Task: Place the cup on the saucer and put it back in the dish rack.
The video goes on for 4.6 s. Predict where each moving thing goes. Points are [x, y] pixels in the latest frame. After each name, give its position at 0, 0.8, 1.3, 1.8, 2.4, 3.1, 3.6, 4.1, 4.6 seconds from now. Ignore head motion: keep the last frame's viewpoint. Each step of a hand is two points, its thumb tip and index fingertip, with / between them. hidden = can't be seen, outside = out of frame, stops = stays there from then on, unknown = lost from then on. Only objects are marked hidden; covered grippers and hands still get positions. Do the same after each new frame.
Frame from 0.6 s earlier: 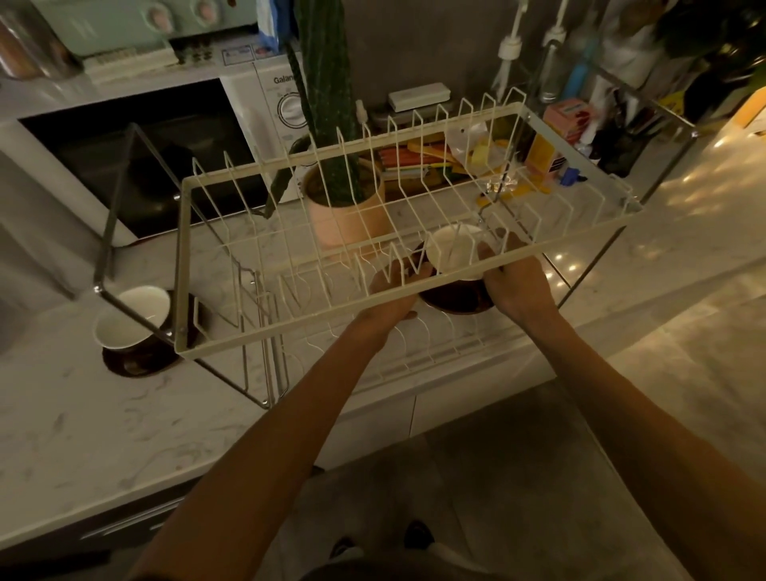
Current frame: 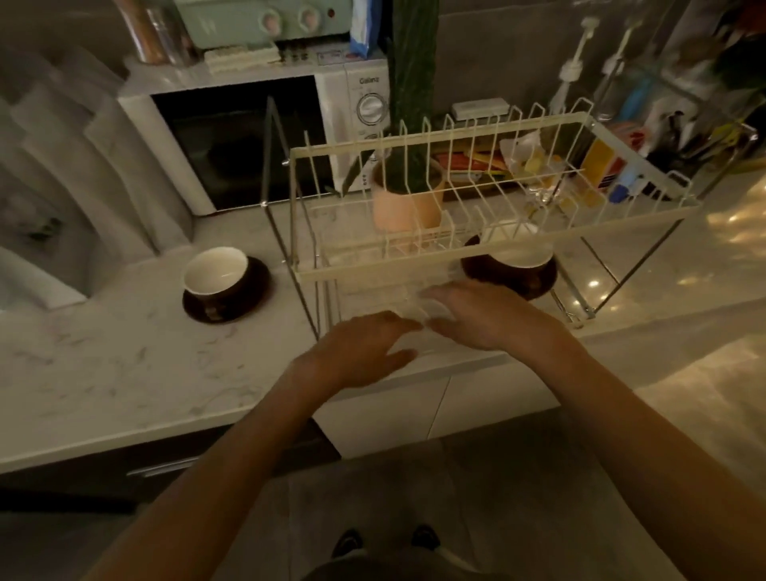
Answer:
brown cup with white inside on brown saucer: [223, 284] [223, 284] [223, 284] [220, 283] [220, 291] [214, 358] [276, 434] [397, 400] [420, 315]
left hand: [418, 349]/[425, 318] [174, 387]/[175, 348] [132, 288]/[142, 299] [177, 271]/[178, 281] [182, 285]/[185, 277] [167, 360]/[169, 344] [225, 447]/[220, 416] [361, 404]/[352, 379] [390, 308]/[383, 292]
right hand: [424, 319]/[417, 291] [206, 348]/[208, 308] [206, 258]/[237, 250] [233, 254]/[256, 254] [237, 268]/[246, 267] [234, 330]/[241, 320] [305, 401]/[302, 381] [435, 370]/[425, 354] [455, 290]/[449, 278]

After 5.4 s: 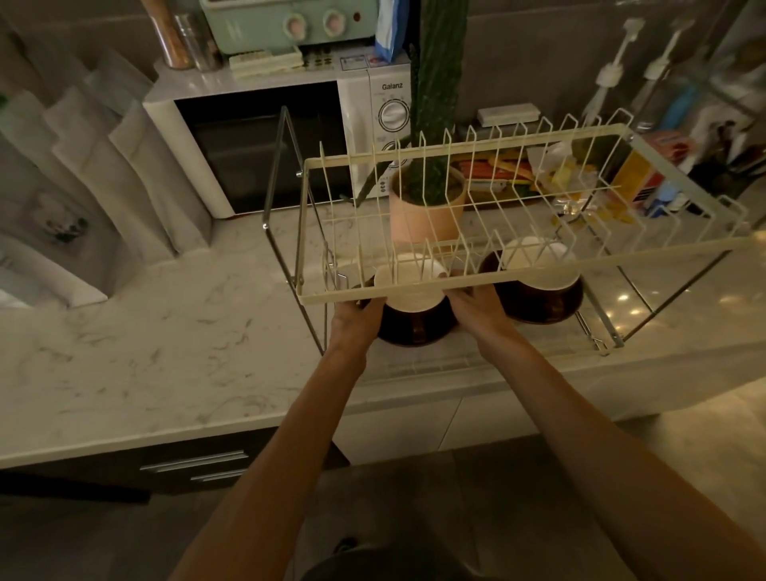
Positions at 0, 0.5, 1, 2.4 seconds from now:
left hand: [384, 283]/[375, 279] [376, 280]/[381, 280] [404, 299]/[379, 271] [523, 277]/[497, 276]
right hand: [435, 272]/[438, 269] [433, 270]/[429, 264] [447, 275]/[443, 277] [562, 270]/[556, 271]

